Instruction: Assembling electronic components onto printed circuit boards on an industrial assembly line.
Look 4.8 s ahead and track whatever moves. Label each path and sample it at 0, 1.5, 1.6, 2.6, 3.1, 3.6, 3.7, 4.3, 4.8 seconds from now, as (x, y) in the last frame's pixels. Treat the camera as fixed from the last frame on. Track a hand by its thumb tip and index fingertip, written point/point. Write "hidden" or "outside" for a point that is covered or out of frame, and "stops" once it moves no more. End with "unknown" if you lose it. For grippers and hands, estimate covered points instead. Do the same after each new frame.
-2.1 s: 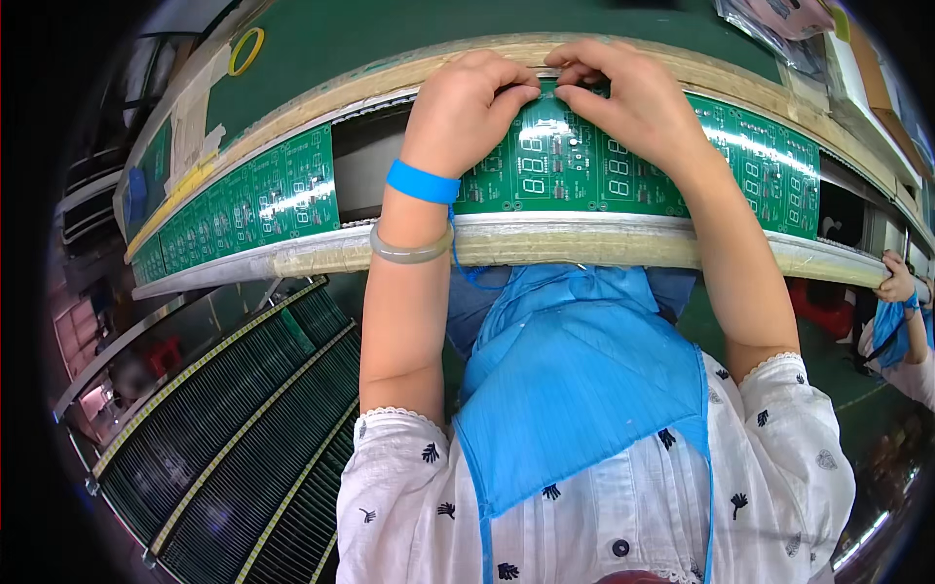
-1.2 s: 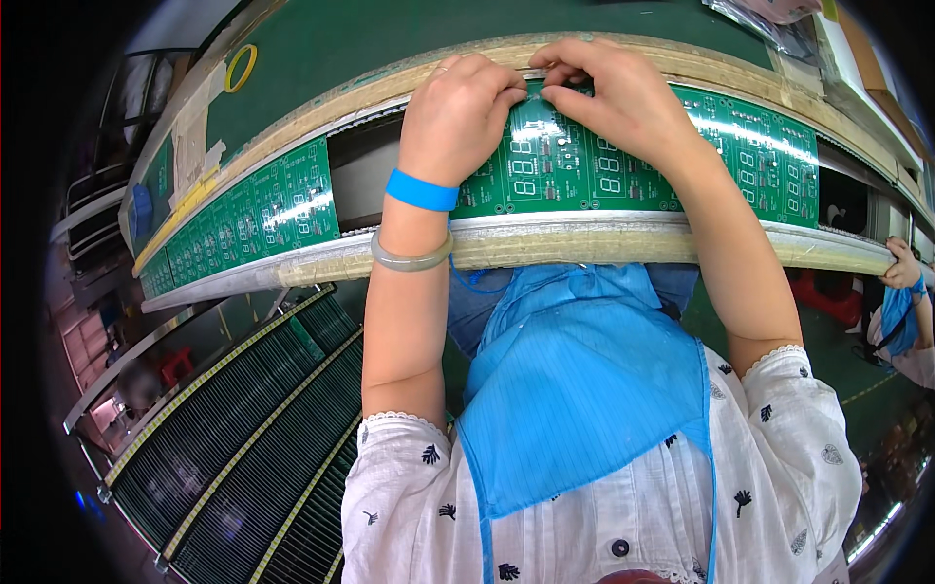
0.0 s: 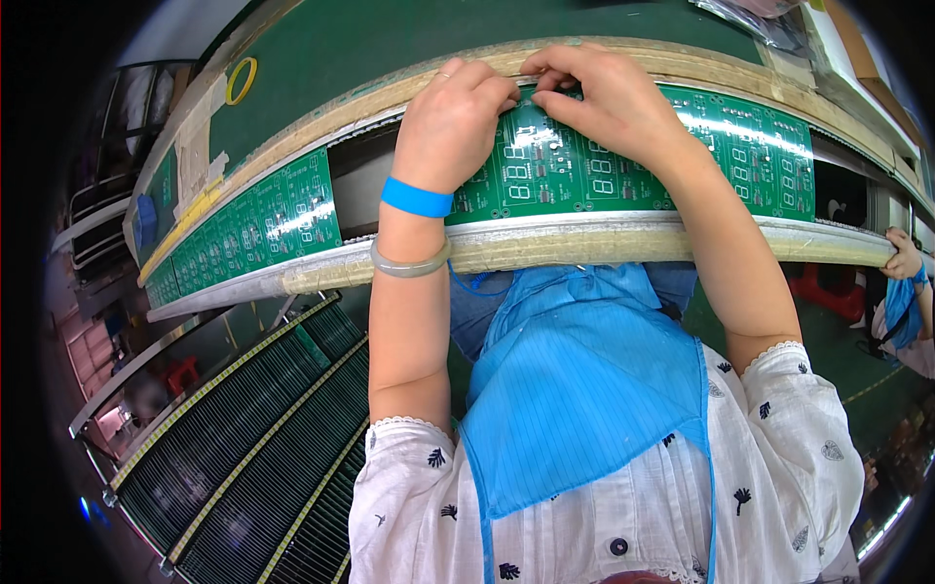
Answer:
green circuit board panel: (549, 153) (827, 179) (830, 180) hidden hidden hidden hidden hidden hidden
green circuit board panel: (286, 210) (540, 145) (538, 147) (674, 151) stops
left hand: (505, 102)/(509, 93) (413, 146)/(397, 130) (410, 150)/(391, 134) (597, 25)/(589, 11) outside outside outside (604, 49)/(609, 30) (613, 65)/(615, 48)
right hand: (545, 95)/(532, 68) (729, 221)/(765, 178) (744, 220)/(779, 181) outside outside outside outside (690, 77)/(675, 66) (686, 80)/(673, 67)

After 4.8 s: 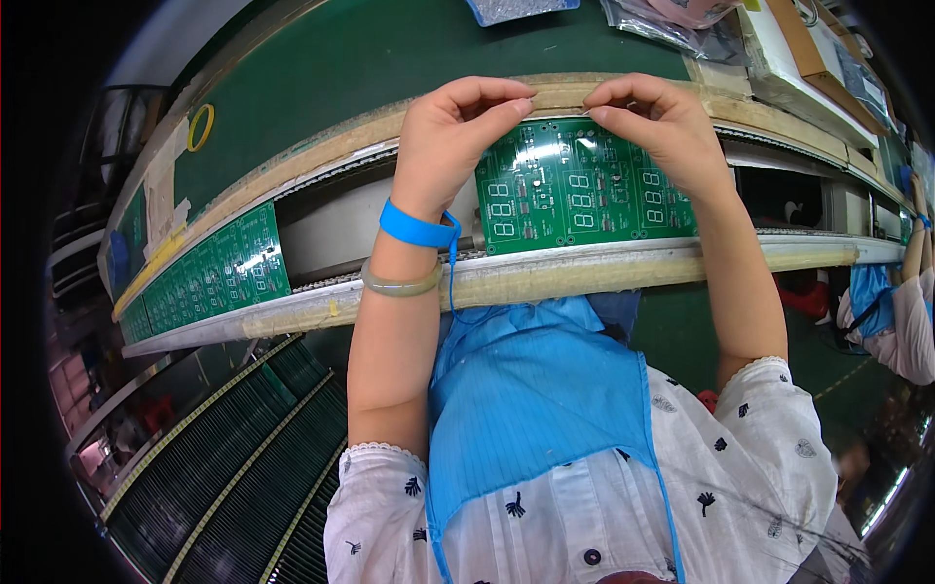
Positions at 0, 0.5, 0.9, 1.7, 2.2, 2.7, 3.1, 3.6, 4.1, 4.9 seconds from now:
small clear LED: (587, 111) (568, 127) (568, 124) (570, 118) hidden hidden hidden hidden hidden hidden
small clear LED: (532, 101) (536, 100) (537, 100) (541, 110) (558, 129) (558, 131) hidden hidden hidden hidden
left hand: (522, 107)/(526, 88) (524, 106)/(527, 90) (526, 107)/(531, 91) (536, 117)/(537, 102) (549, 130)/(551, 123) (550, 131)/(550, 126) (551, 107)/(549, 90) outside/(485, 0) outside (496, 44)/(496, 32)
right hand: (598, 111)/(586, 99) (580, 128)/(580, 118) (580, 126)/(579, 117) (580, 125)/(581, 110) (589, 115)/(592, 96) (588, 118)/(589, 102) (589, 76)/(587, 59) outside outside (572, 70)/(555, 52)

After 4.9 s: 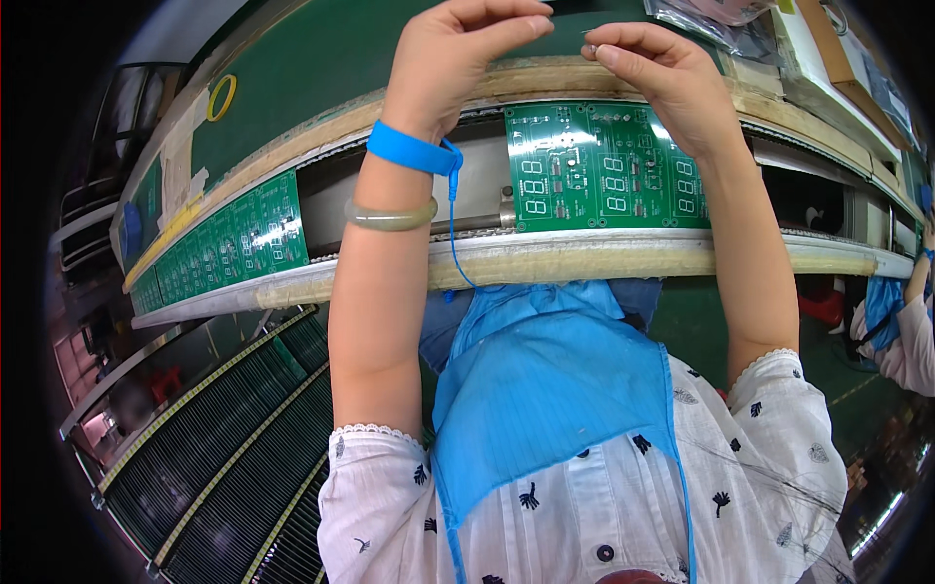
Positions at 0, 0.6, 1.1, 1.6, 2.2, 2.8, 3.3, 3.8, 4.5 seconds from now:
small clear LED: (589, 50) (573, 72) (564, 85) (549, 107) (543, 109) (543, 110) (536, 113) hidden hidden
small clear LED: (551, 19) (526, 75) (529, 86) (527, 97) (523, 93) (521, 95) (522, 101) (529, 110) (532, 114)
left hand: (535, 22)/(535, 10) (514, 79)/(520, 62) (520, 92)/(523, 78) (517, 104)/(519, 88) (517, 102)/(518, 84) (517, 103)/(515, 85) (519, 107)/(518, 91) (523, 116)/(525, 100) (528, 118)/(529, 103)
right hand: (610, 53)/(592, 35) (585, 76)/(576, 60) (574, 89)/(571, 78) (562, 109)/(558, 97) (553, 110)/(554, 100) (549, 112)/(556, 101) (545, 115)/(554, 103) (555, 104)/(563, 91) (564, 94)/(569, 85)

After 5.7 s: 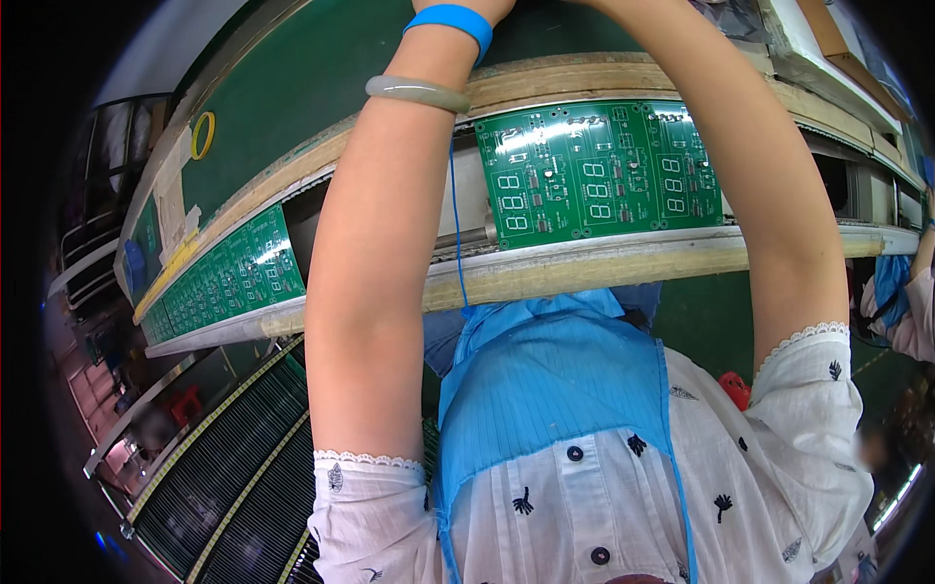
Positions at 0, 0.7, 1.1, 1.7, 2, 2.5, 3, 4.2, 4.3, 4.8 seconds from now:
small clear LED: hidden hidden (507, 43) (505, 76) (507, 83) (506, 118) (504, 120) hidden hidden hidden
small clear LED: hidden hidden (465, 50) (464, 86) (466, 90) (468, 95) (470, 92) (486, 112) (489, 116) (493, 124)
left hand: outside outside (453, 54)/(459, 41) (452, 93)/(456, 74) (457, 100)/(458, 78) (457, 104)/(462, 84) (462, 102)/(465, 88) (475, 120)/(482, 104) (480, 124)/(486, 107) (482, 128)/(488, 115)
right hand: outside outside (517, 43)/(503, 34) (514, 79)/(505, 63) (518, 89)/(514, 75) (521, 116)/(519, 105) (515, 119)/(518, 109) (526, 96)/(529, 75) stops

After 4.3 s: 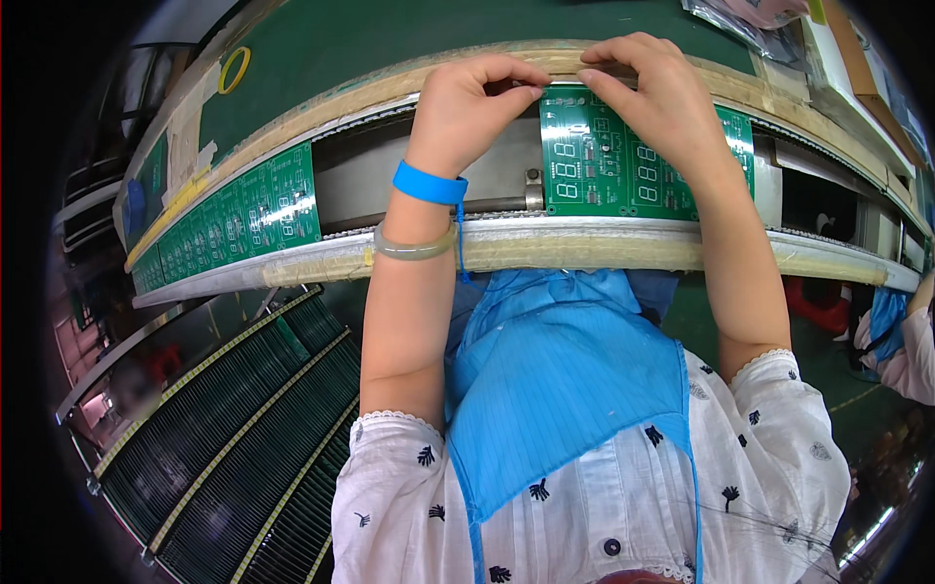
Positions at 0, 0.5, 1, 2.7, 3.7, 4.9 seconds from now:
green circuit board panel: (652, 153) (652, 153) (652, 153) (717, 172) (860, 201) (860, 201)
green circuit board panel: (266, 201) (266, 201) (266, 201) (350, 163) (593, 151) (608, 159)
green circuit board panel: (184, 239) (184, 239) (184, 239) (225, 230) (369, 169) (375, 175)
left hand: (535, 93)/(543, 79) (534, 99)/(541, 88) (536, 103)/(541, 90) (293, 198)/(271, 224) (540, 251)/(483, 183) outside
right hand: (590, 74)/(593, 56) (591, 74)/(597, 57) (594, 75)/(597, 60) (637, 210)/(647, 168) (711, 180)/(715, 159) outside

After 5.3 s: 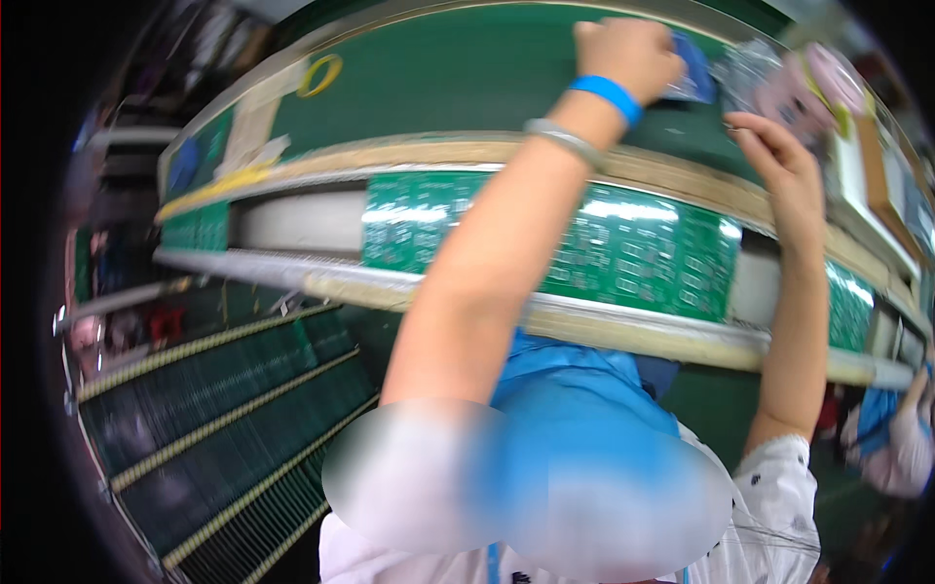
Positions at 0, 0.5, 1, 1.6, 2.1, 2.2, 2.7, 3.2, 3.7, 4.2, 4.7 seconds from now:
small clear LED: (730, 127) (753, 227) (741, 221) (730, 227) (721, 223) (722, 222) (717, 216) hidden hidden hidden hidden
small clear LED: hidden (735, 173) (710, 211) (709, 215) (702, 216) (701, 215) (704, 215) stops
left hand: (667, 57)/(663, 54) (726, 173)/(732, 162) (706, 216)/(712, 201) (706, 222)/(709, 204) (699, 221)/(700, 207) (697, 220)/(699, 206) (700, 218)/(704, 203) (704, 218)/(710, 203) (708, 220)/(719, 205) (707, 220)/(717, 205) (705, 216)/(715, 199)
right hand: (744, 133)/(731, 119) (759, 230)/(752, 213) (745, 230)/(740, 215) (737, 234)/(734, 217) (728, 230)/(727, 209) (727, 229)/(726, 208) (727, 223)/(721, 200) (724, 225)/(724, 194) stops

